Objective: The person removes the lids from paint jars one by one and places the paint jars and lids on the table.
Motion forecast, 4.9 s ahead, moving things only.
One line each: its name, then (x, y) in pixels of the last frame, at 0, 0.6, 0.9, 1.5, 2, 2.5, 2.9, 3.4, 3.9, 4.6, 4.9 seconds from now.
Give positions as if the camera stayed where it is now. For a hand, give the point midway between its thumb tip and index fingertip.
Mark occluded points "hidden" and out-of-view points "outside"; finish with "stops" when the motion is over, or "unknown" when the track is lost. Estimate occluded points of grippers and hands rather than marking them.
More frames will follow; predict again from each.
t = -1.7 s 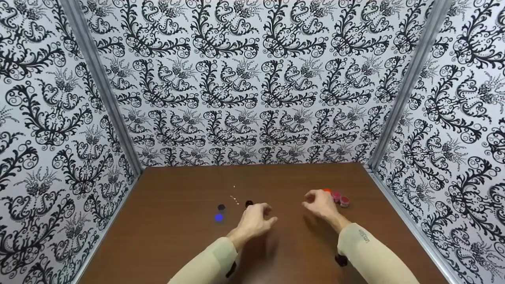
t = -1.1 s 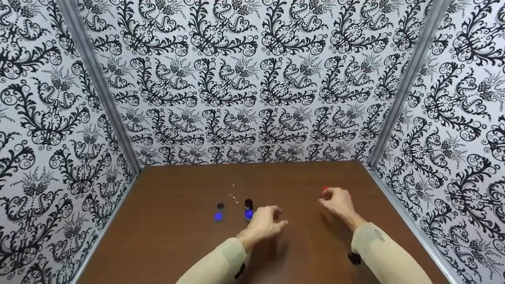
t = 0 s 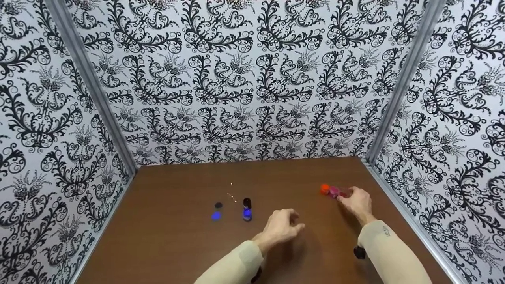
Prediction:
red paint jar: (344, 196) (344, 196) (344, 196) (344, 197) (345, 196) (344, 194) (339, 192) (332, 190) (321, 191) (307, 193) (301, 194)
red paint jar lid: (344, 194) (344, 194) (344, 194) (344, 195) (345, 194) (344, 192) (338, 189) (331, 187) (320, 188) (306, 190) (301, 191)
left hand: (303, 224) (313, 227) (315, 228) (318, 228) (316, 223) (316, 216) (314, 214) (309, 209) (303, 206) (295, 200) (292, 197)
right hand: (346, 197) (344, 199) (343, 199) (344, 200) (345, 199) (342, 197) (337, 195) (330, 193) (319, 193) (304, 196) (300, 197)

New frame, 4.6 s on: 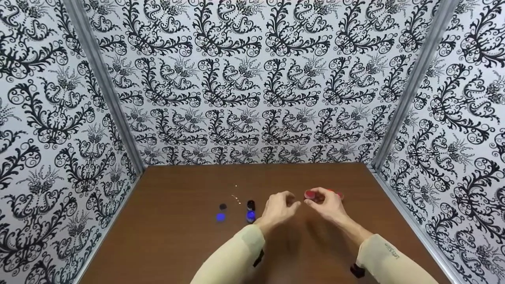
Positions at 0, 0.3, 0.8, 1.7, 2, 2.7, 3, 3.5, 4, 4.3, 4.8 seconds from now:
red paint jar: (311, 196) (306, 197) (298, 199) (288, 205) (287, 205) (283, 207) stops
red paint jar lid: (310, 194) (305, 195) (297, 196) (287, 202) (286, 202) (283, 204) stops
left hand: (299, 204) (296, 201) (294, 199) (293, 204) (291, 205) (287, 208) (286, 206) (287, 204) (287, 206) stops
right hand: (308, 200) (304, 201) (296, 203) (288, 209) (286, 211) (282, 211) stops

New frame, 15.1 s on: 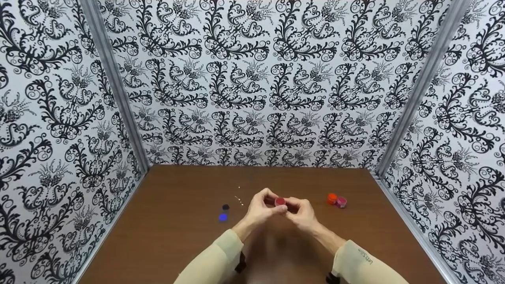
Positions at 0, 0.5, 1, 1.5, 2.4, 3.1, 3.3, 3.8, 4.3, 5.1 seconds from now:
red paint jar: (281, 205) (281, 204) (281, 204) (281, 204) (279, 205) (278, 203) (278, 204) (280, 207) (273, 209) (262, 218)
red paint jar lid: (280, 201) (281, 200) (280, 201) (280, 201) (278, 201) (276, 200) (276, 200) (268, 200) (254, 205) (237, 217)
left hand: (283, 206) (284, 202) (284, 205) (284, 205) (283, 206) (281, 205) (281, 203) (273, 205) (259, 208) (243, 222)
right hand: (279, 208) (280, 208) (280, 207) (279, 207) (279, 209) (277, 208) (277, 209) (278, 210) (273, 212) (261, 222)

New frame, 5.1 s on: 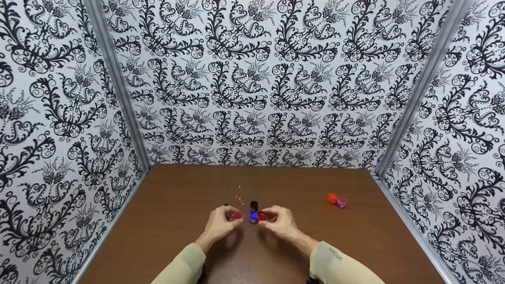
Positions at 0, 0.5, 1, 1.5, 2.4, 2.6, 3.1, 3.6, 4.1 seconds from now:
red paint jar: (262, 217) (256, 223) (254, 225) (253, 227) stops
red paint jar lid: (238, 216) (227, 222) (223, 226) (221, 226) (222, 226) (223, 227) hidden hidden hidden
left hand: (243, 220) (232, 227) (228, 231) (225, 232) (225, 231) (224, 230) (234, 223) (250, 219) (259, 218)
right hand: (261, 221) (256, 226) (254, 229) (252, 231) (253, 233) (253, 232) (261, 229) (274, 222) (285, 217)

